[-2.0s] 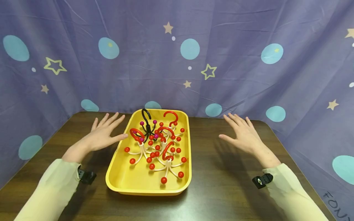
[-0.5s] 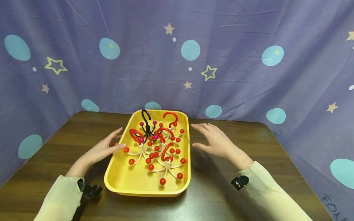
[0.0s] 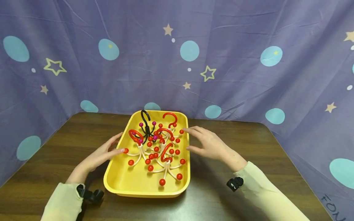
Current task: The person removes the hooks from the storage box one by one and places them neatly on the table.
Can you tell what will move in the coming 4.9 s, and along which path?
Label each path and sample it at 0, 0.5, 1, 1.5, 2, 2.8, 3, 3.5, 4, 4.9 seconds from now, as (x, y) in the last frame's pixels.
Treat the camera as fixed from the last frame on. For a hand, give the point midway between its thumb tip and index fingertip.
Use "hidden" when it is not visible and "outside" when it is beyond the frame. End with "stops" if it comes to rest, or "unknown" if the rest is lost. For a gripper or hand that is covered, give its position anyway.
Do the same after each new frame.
white multi-prong hanger with red hook and ball tips: (167, 163) (167, 163) (167, 163) (167, 163) (166, 164) (166, 166) (166, 164) (169, 157) (179, 148) (193, 137)
right hand: (180, 139) (170, 144) (161, 150) (156, 153) (156, 156) (157, 153) (157, 151) (162, 143) (172, 132) (187, 122)

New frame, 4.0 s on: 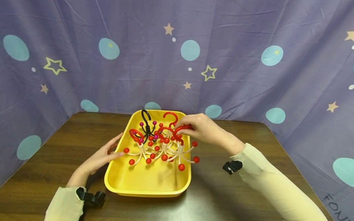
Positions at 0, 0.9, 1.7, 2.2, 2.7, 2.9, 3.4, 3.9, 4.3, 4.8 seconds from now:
white multi-prong hanger with red hook and ball tips: (180, 148) (194, 137) (198, 132) (203, 127) (205, 127) stops
right hand: (173, 131) (188, 121) (194, 116) (200, 112) (201, 112) (202, 112) stops

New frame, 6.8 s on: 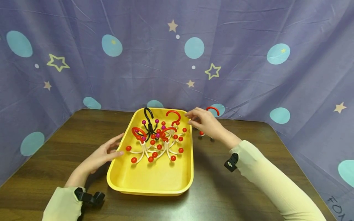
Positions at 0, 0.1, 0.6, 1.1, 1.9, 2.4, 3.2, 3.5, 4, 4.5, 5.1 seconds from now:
white multi-prong hanger with red hook and ball tips: (166, 144) (166, 144) (166, 144) (166, 144) (166, 144) (166, 144) (168, 144) (168, 143) (168, 142) (170, 138) (178, 134)
right hand: (182, 120) (180, 121) (171, 127) (162, 131) (157, 133) (156, 133) (158, 131) (158, 130) (158, 128) (160, 123) (170, 118)

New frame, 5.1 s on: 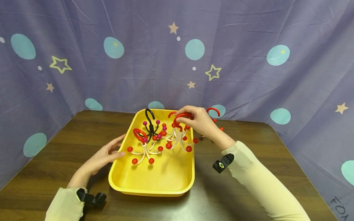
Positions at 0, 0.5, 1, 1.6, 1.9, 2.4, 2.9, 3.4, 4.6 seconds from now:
white multi-prong hanger with red hook and ball tips: (179, 134) (191, 132) (203, 131) (211, 135) (213, 136) stops
right hand: (171, 118) (185, 115) (196, 115) (205, 117) (207, 119) (208, 121) (207, 124) (206, 123) (184, 113)

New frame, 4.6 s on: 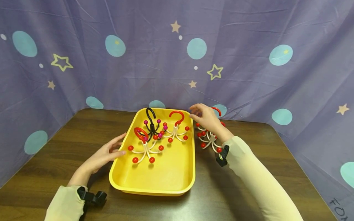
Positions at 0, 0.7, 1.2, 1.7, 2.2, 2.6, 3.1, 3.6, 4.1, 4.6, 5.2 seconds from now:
white multi-prong hanger with red hook and ball tips: (176, 128) (176, 128) (176, 128) (176, 128) (175, 128) (176, 127) (175, 125) (178, 122) (180, 122) (185, 124) (192, 128)
right hand: (185, 112) (176, 113) (172, 113) (171, 113) (171, 113) (171, 111) (173, 108) (175, 104) (177, 103) (182, 104) (192, 107)

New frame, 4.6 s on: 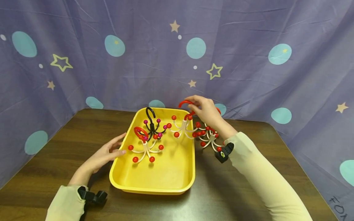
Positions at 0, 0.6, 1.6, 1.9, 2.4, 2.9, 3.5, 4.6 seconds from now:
white multi-prong hanger with red hook and ball tips: (185, 123) (192, 127) (207, 137) (211, 141) (213, 147) (213, 151) (213, 154) (213, 154)
right hand: (182, 103) (191, 106) (207, 116) (211, 120) (212, 127) (212, 133) (210, 137) (206, 137)

